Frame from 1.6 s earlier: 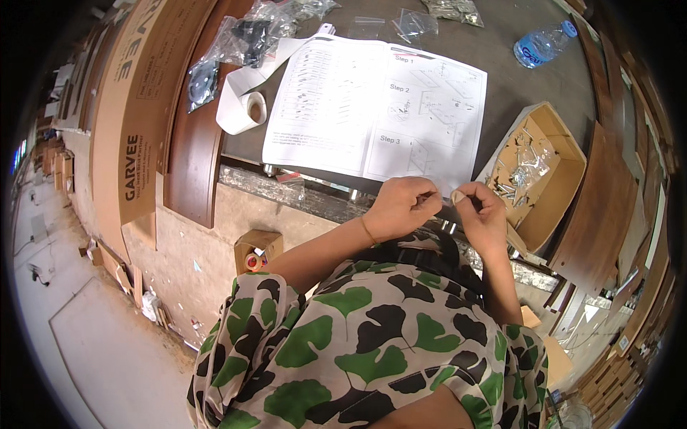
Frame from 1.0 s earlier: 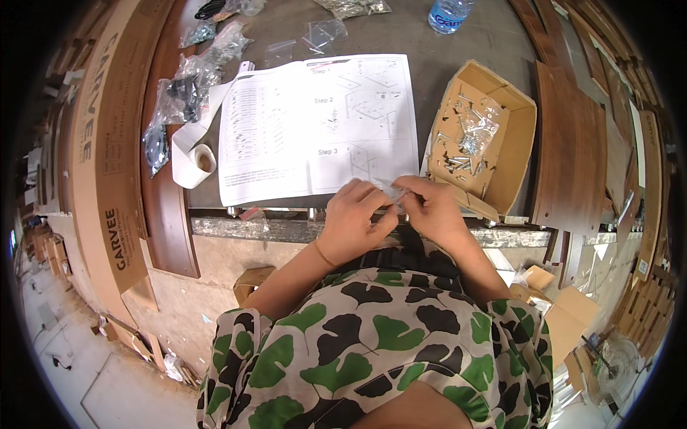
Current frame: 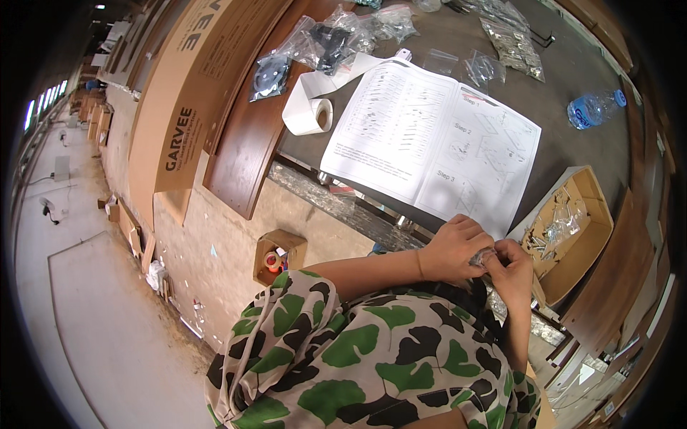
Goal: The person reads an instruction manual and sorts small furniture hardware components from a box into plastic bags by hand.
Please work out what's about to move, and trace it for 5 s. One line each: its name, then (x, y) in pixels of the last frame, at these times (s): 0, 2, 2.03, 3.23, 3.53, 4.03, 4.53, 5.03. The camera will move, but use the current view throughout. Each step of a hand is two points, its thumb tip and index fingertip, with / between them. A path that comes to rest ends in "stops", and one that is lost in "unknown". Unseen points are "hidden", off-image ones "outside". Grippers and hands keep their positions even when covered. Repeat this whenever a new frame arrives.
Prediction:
small clear zip bag: (482, 257) (445, 185) (447, 187) (464, 220) (461, 215) (461, 218) (462, 219) (456, 216)
left hand: (481, 264)/(488, 245) (457, 200)/(446, 177) (458, 201)/(447, 178) (471, 242)/(473, 216) (468, 235)/(469, 210) (467, 238)/(469, 214) (468, 238)/(472, 214) (459, 234)/(462, 211)
right hand: (488, 254)/(491, 254) (530, 252)/(530, 246) (535, 253)/(535, 246) (528, 247)/(528, 240) (553, 253)/(555, 247) (539, 252)/(541, 250) (530, 261)/(533, 258) (604, 284)/(601, 275)

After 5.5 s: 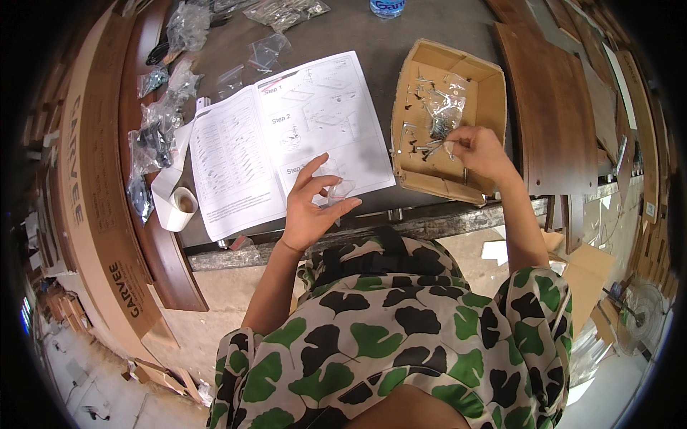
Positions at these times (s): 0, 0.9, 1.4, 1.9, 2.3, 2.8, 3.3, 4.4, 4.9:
small clear zip bag: (338, 192) (332, 192) (331, 191) (334, 193) (347, 196) (409, 192) (401, 194) (385, 184) (374, 200)
handful of small silver screws: hidden hidden (488, 130) (505, 133) (518, 135) (451, 182) (425, 189) hidden hidden
left hand: (353, 204)/(338, 183) (350, 203)/(334, 184) (347, 204)/(333, 185) (350, 205)/(336, 184) (366, 212)/(351, 183) (417, 208)/(408, 182) (416, 211)/(400, 179) (406, 194)/(382, 167) (367, 202)/(374, 196)
right hand: (448, 146)/(450, 145) (438, 138)/(440, 130) (500, 114)/(488, 115) (440, 116)/(450, 115) (530, 118)/(514, 109) (483, 161)/(454, 153) (450, 180)/(426, 170) (395, 200)/(403, 184) (391, 207)/(389, 198)

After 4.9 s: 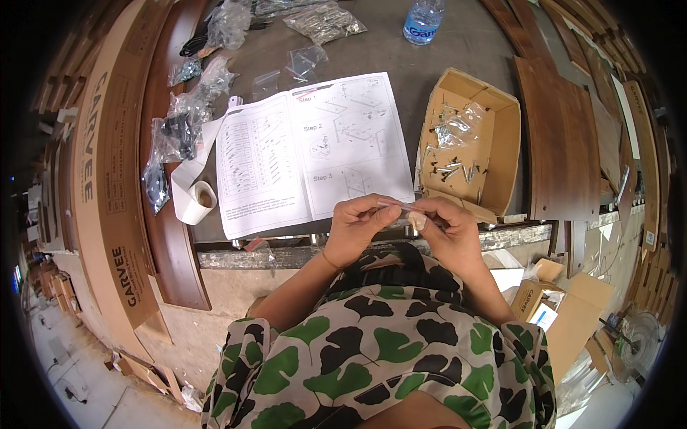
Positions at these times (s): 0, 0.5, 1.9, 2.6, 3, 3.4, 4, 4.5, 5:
small clear zip bag: (399, 210) (407, 204) (310, 143) (243, 172) (281, 183) hidden hidden hidden hidden
left hand: (393, 211)/(400, 207) (399, 206)/(404, 203) (307, 134)/(315, 128) (248, 164)/(237, 157) (297, 187)/(287, 175) (299, 178)/(275, 167) stops
right hand: (415, 218)/(413, 210) (420, 211)/(419, 206) (437, 176)/(435, 167) (442, 180)/(438, 174) (434, 203)/(430, 195) (478, 189)/(476, 182) (453, 199)/(453, 189) (444, 204)/(442, 189) (448, 202)/(442, 187)

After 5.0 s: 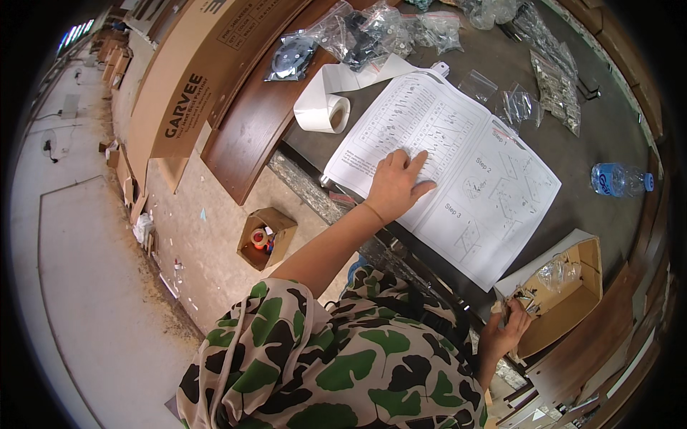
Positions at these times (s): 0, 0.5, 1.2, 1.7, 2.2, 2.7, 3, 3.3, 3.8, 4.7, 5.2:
left hand: (431, 186)/(424, 154) (432, 186)/(412, 144) (433, 184)/(413, 148) (433, 185)/(415, 145) (434, 187)/(434, 153) (435, 188)/(434, 156) (432, 186)/(432, 154) (422, 182)/(421, 152) (422, 178)/(421, 147) (426, 182)/(421, 150) (423, 185)/(421, 158)
right hand: (502, 314)/(511, 302) (503, 313)/(512, 301) (502, 313)/(513, 300) (503, 312)/(513, 300) (503, 313)/(513, 301) (503, 313)/(513, 301) (499, 312)/(509, 299) (492, 308)/(507, 300) (548, 292)/(564, 288) (560, 272)/(566, 268) (560, 277)/(563, 273)

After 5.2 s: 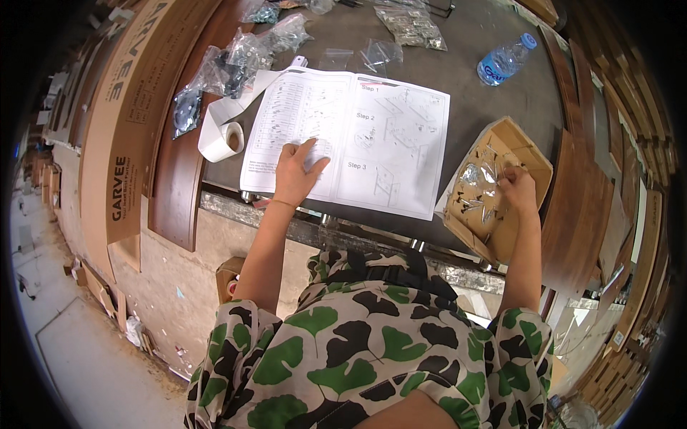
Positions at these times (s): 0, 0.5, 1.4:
small clear zip bag: hidden (346, 177) (398, 214)
left hand: (326, 161)/(313, 140) (357, 185)/(350, 171) (395, 211)/(395, 210)
right hand: (505, 177)/(507, 173) (521, 173)/(522, 174) (419, 215)/(414, 211)

